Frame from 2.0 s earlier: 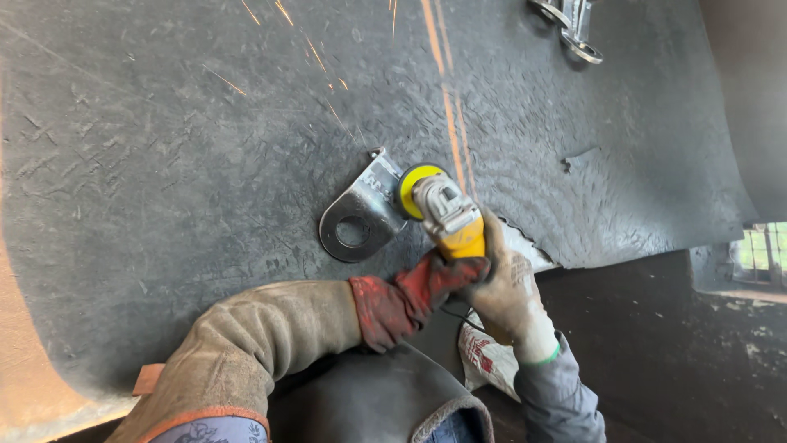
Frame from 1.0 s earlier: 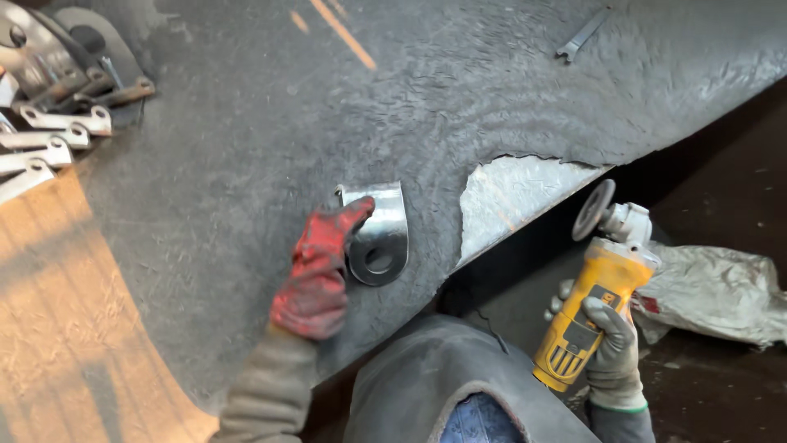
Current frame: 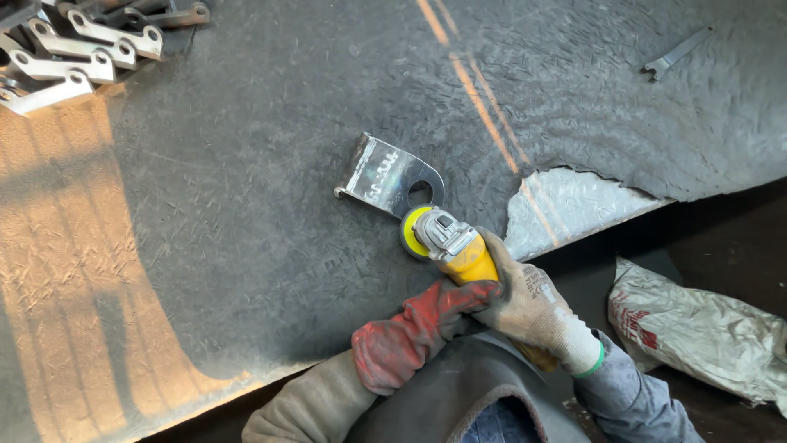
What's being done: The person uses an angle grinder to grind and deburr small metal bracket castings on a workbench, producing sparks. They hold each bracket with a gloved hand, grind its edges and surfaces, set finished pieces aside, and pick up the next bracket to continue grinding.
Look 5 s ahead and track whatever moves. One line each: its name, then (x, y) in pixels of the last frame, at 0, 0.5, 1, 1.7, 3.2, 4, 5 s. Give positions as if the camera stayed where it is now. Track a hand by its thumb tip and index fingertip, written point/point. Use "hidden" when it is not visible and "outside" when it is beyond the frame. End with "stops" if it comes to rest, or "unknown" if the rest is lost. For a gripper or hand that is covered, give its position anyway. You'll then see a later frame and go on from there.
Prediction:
yellow angle grinder: (471, 263) (470, 256) (474, 257) (479, 235) (478, 211) (478, 262) (492, 251)
right hand: (469, 300)/(478, 227) (470, 295)/(476, 220) (472, 292)/(481, 222) (468, 273)/(486, 207) (470, 248)/(487, 184) (472, 294)/(483, 225) (477, 272)/(485, 219)

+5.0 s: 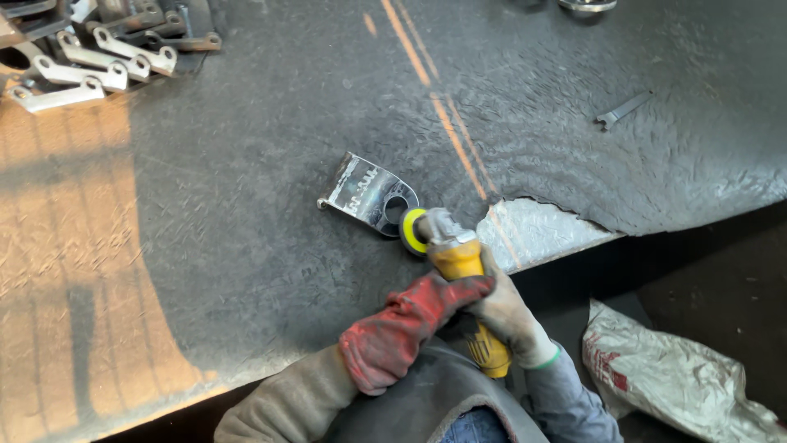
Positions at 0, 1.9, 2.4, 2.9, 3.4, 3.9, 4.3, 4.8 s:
yellow angle grinder: (460, 268) (497, 179) (476, 211) (473, 208) (485, 211) (508, 196) (506, 189) (495, 231)
steel bracket with round hole: (370, 194) (380, 191) (365, 166) outside stops
left hand: (494, 304)/(484, 234) (378, 251)/(362, 219) (378, 157)/(380, 148) (477, 28)/(469, 11) (336, 239)/(325, 211) (314, 322)/(321, 248) (305, 192)/(296, 165) (147, 1)/outside
right hand: (445, 288)/(456, 240) (480, 177)/(486, 174) (479, 216)/(488, 208) (478, 212)/(484, 202) (491, 210)/(495, 203) (514, 185)/(515, 182) (497, 174)/(503, 169) (503, 223)/(509, 205)

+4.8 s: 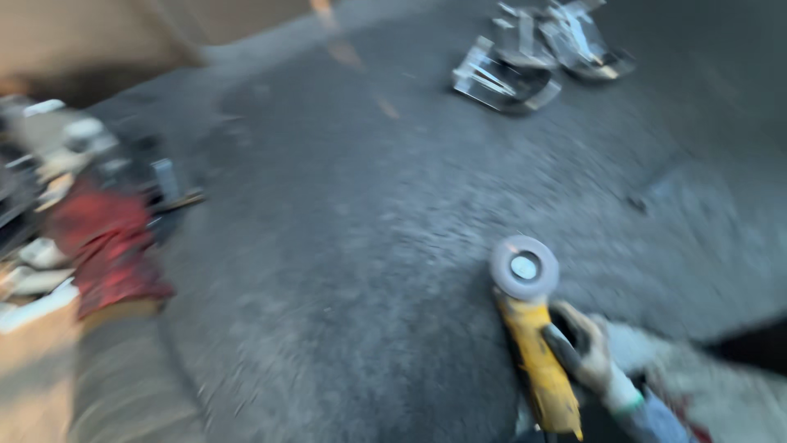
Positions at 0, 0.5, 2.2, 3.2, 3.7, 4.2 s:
yellow angle grinder: (534, 335) (526, 340) (548, 305) hidden hidden (521, 266)
steel bracket with round hole and rib: (76, 148) (63, 143) (302, 358) (409, 294) (400, 310) (408, 339)
left hand: (122, 172)/(75, 152) (80, 199)/(45, 187) (266, 360)/(219, 346) (406, 301)/(322, 294) (427, 343)/(329, 310) (466, 375)/(372, 343)
right hand: (542, 326)/(545, 299) (538, 331)/(538, 312) (560, 286)/(558, 284) unknown

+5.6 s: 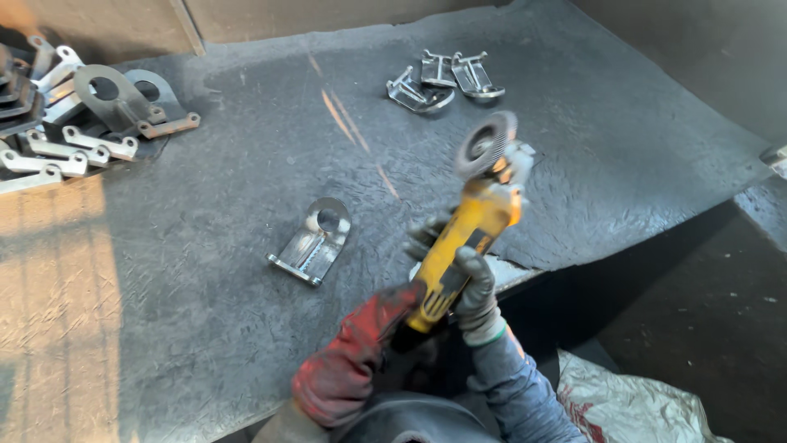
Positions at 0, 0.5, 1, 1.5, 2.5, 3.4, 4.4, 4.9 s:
yellow angle grinder: (473, 228) (465, 211) (403, 238) (355, 264) (354, 265) (359, 267) (357, 264) (360, 257)
left hand: (420, 304)/(407, 277) (424, 288)/(431, 281) (413, 280)/(413, 278) (412, 307)/(413, 300) (417, 311)/(416, 301) (418, 313)/(415, 299) stops
right hand: (464, 254)/(442, 219) (446, 216)/(456, 199) (387, 263)/(394, 219) (363, 284)/(357, 237) (361, 282)/(356, 235) (377, 288)/(370, 235) (374, 280)/(371, 234) (374, 281)/(371, 235)

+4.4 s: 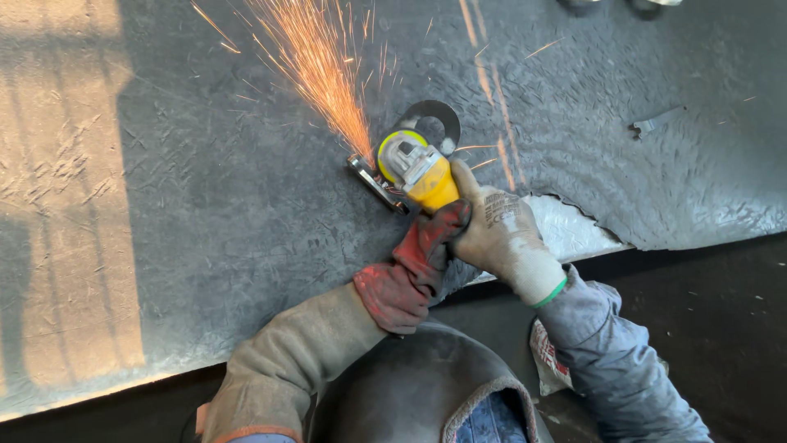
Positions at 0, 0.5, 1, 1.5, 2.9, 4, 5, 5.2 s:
yellow angle grinder: (432, 187) (438, 179) (442, 173) (450, 162) (453, 172) (557, 223) (483, 215) (484, 211)
steel bracket with round hole and rib: (405, 156) (405, 156) (405, 156) (405, 156) (405, 156) (403, 154) (444, 157) (445, 157)
left hand: (486, 261)/(481, 237) (486, 263)/(479, 237) (489, 263)/(483, 236) (490, 260)/(486, 232) (486, 269)/(481, 236) (397, 211)/(344, 126) (427, 141)/(424, 105) (424, 142)/(421, 108)
right hand: (456, 215)/(462, 158) (456, 216)/(462, 159) (461, 206)/(466, 156) (474, 200)/(481, 140) (470, 211)/(483, 153) (556, 219)/(548, 197) (465, 206)/(468, 171) (465, 208)/(474, 162)

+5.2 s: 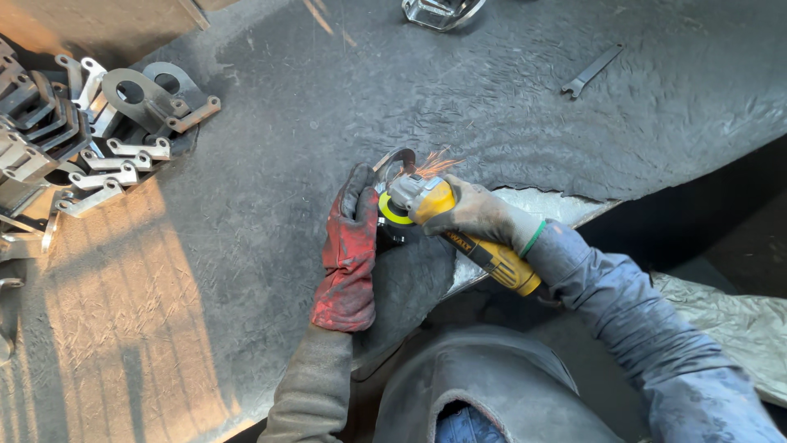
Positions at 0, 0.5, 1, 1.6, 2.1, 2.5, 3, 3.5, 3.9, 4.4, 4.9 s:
yellow angle grinder: (453, 225) (437, 221) (439, 225) (445, 232) (432, 228) (430, 211) (483, 214) (534, 220) (529, 229) (510, 237) (474, 230)
steel bracket with round hole and rib: (391, 197) (389, 201) (388, 193) (386, 195) (384, 194) (375, 195) (349, 215) (377, 229) (378, 229) (412, 244) (421, 244)
left hand: (370, 193)/(362, 168) (370, 194)/(360, 170) (365, 194)/(357, 170) (363, 191)/(353, 165) (361, 196)/(350, 171) (350, 200)/(341, 174) (388, 253)/(372, 232) (378, 186)/(374, 164) (380, 194)/(383, 171) (407, 196)/(400, 184) (407, 181)/(403, 170)
right hand: (426, 230)/(431, 188) (421, 237)/(437, 186) (423, 244)/(441, 187) (420, 235)/(425, 196) (422, 251)/(434, 205) (422, 229)/(437, 180) (456, 224)/(473, 188) (504, 231)/(521, 196) (502, 236)/(516, 203) (483, 246)/(492, 204) (455, 246)/(461, 196)

